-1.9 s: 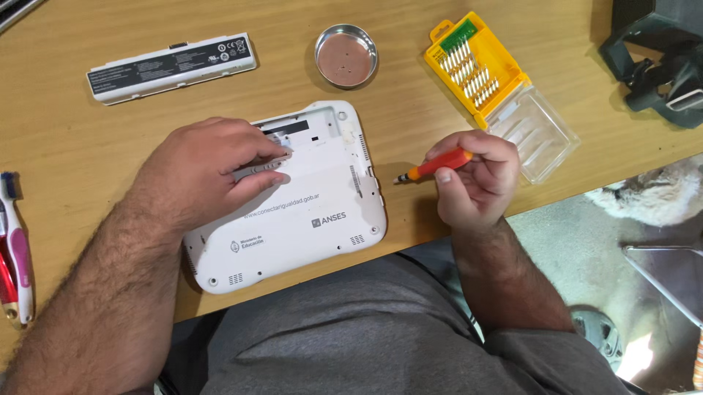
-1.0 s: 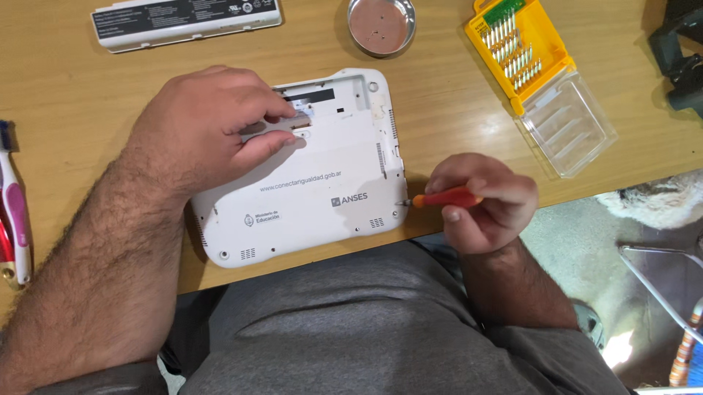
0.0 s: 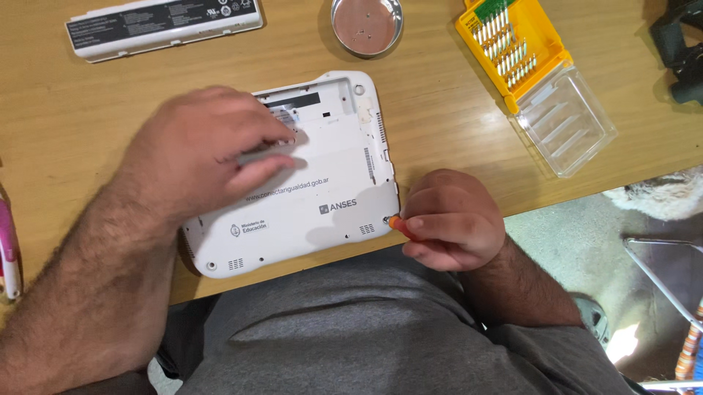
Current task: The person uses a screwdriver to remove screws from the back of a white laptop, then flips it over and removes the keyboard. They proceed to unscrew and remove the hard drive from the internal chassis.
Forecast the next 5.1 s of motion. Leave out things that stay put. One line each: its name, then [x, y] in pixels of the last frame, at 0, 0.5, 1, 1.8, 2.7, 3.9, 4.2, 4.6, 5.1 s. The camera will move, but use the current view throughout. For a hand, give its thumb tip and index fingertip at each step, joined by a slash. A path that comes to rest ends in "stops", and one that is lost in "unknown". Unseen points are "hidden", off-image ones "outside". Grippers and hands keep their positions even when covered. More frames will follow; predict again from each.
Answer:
left hand: [300, 167]/[298, 138] [390, 226]/[404, 210] [395, 234]/[434, 188] [396, 235]/[397, 232] [394, 230]/[393, 227] [397, 232]/[394, 224] [400, 235]/[394, 223] [393, 233]/[394, 230] [399, 233]/[397, 220]
right hand: [408, 249]/[414, 226] [403, 263]/[397, 242] [408, 252]/[384, 245] [397, 252]/[393, 240] [411, 244]/[392, 230] [416, 234]/[399, 236] [402, 259]/[413, 227] [409, 241]/[397, 241] [404, 241]/[414, 225]

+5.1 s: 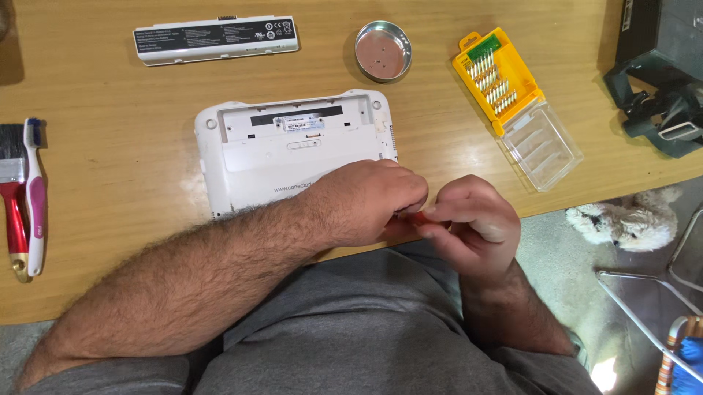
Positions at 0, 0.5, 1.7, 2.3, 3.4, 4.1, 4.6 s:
red and orange screwdriver: [418, 219] hidden [420, 224] [430, 219] [393, 121] [351, 72] [343, 66]
left hand: [412, 225]/[410, 213] [402, 228]/[407, 223] [410, 226]/[409, 214] [414, 158]/[411, 162] [409, 143]/[414, 122] [370, 92]/[371, 74] [356, 81]/[360, 66]
right hand: [420, 227]/[428, 214] [433, 223]/[416, 233] [416, 236]/[426, 212] [433, 229]/[436, 203] [413, 189]/[428, 161] [436, 112]/[442, 123] [419, 52]/[414, 49]

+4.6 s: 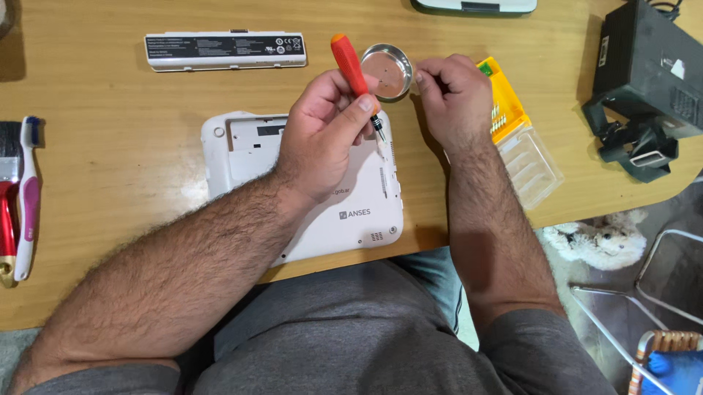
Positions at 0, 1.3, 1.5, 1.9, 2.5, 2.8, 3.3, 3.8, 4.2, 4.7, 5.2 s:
red and orange screwdriver: [357, 84] [427, 236] [423, 236] [404, 238] [384, 242] [383, 240] hidden hidden hidden hidden [379, 249]
left hand: [369, 99]/[373, 85] [341, 156]/[345, 162] [341, 156]/[344, 158] [344, 155]/[345, 157] [339, 161]/[344, 164] [341, 163]/[344, 167] [360, 237]/[367, 227] [368, 247]/[363, 251] [371, 245]/[363, 247] [378, 257]/[371, 247] [382, 252]/[377, 242]
right hand: [422, 74]/[417, 71] [433, 249]/[440, 224] [427, 249]/[433, 226] [412, 252]/[414, 229] [382, 259]/[386, 235] [390, 270]/[386, 240] [406, 265]/[373, 269] [390, 256]/[369, 265] [382, 278]/[368, 259] [393, 251]/[380, 251] [386, 268]/[381, 246]

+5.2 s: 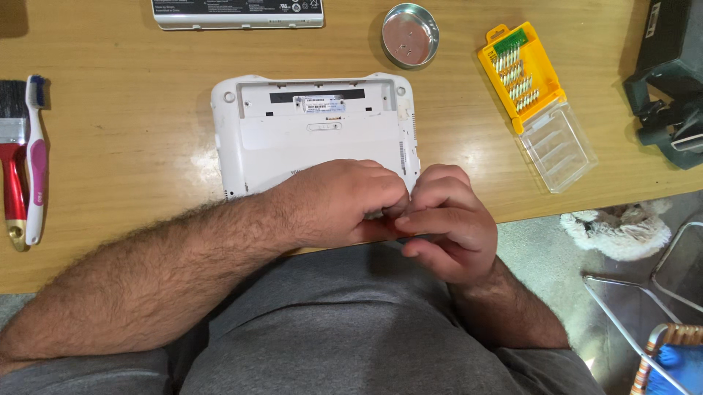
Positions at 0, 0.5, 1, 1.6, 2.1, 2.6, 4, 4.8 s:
left hand: [398, 232]/[393, 221] [388, 229]/[381, 225] [396, 229]/[389, 221] [383, 225]/[382, 229] [392, 228]/[390, 221] [396, 232]/[389, 225] stops
right hand: [402, 248]/[398, 226] [415, 234]/[394, 241] [401, 261]/[406, 234] [414, 237]/[394, 243] [407, 240]/[403, 228] [416, 232]/[400, 227] [397, 254]/[401, 232] [400, 252]/[398, 225]

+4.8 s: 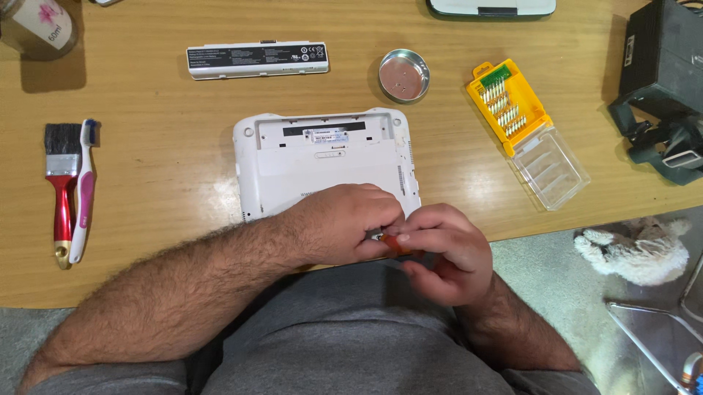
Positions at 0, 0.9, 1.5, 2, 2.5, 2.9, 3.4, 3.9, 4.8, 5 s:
red and orange screwdriver: [394, 241] [395, 242] [397, 237] [391, 203] [376, 185] [364, 169] [323, 119] [345, 135] [262, 254] [252, 253]
left hand: [393, 249]/[387, 236] [396, 249]/[390, 235] [392, 244]/[392, 239] [392, 218]/[398, 206] [386, 202]/[393, 179] [380, 186]/[382, 161] [339, 129]/[331, 113] [355, 152]/[358, 131] [208, 224]/[209, 213] [222, 239]/[227, 225]
right hand: [399, 262]/[396, 237] [404, 263]/[402, 243] [412, 239]/[400, 234] [432, 234]/[429, 213] [388, 238]/[399, 212] [396, 207]/[395, 208] [430, 72]/[427, 71] [430, 79]/[435, 89] [267, 266]/[242, 249] [255, 263]/[234, 248]

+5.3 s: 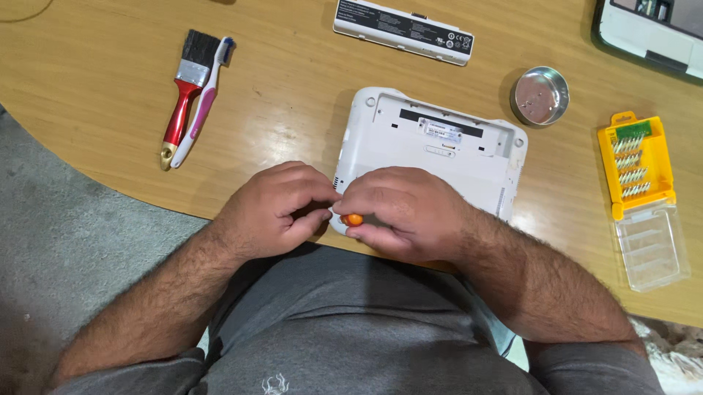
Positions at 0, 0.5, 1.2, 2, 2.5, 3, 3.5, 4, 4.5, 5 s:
left hand: [334, 209]/[343, 201] [337, 215]/[343, 211] [338, 214]/[336, 215] [337, 199]/[342, 196] [343, 209]/[344, 212] [341, 207]/[344, 206] [345, 214]/[345, 207] [347, 225]/[346, 218] [350, 223]/[345, 220] [366, 239]/[343, 221]
right hand: [347, 230]/[335, 213] [343, 248]/[332, 219] [363, 232]/[329, 230] [342, 238]/[334, 221] [344, 232]/[334, 226] [343, 242]/[344, 216] [339, 252]/[339, 226] [349, 241]/[329, 236] [356, 234]/[324, 231] [346, 245]/[336, 226]

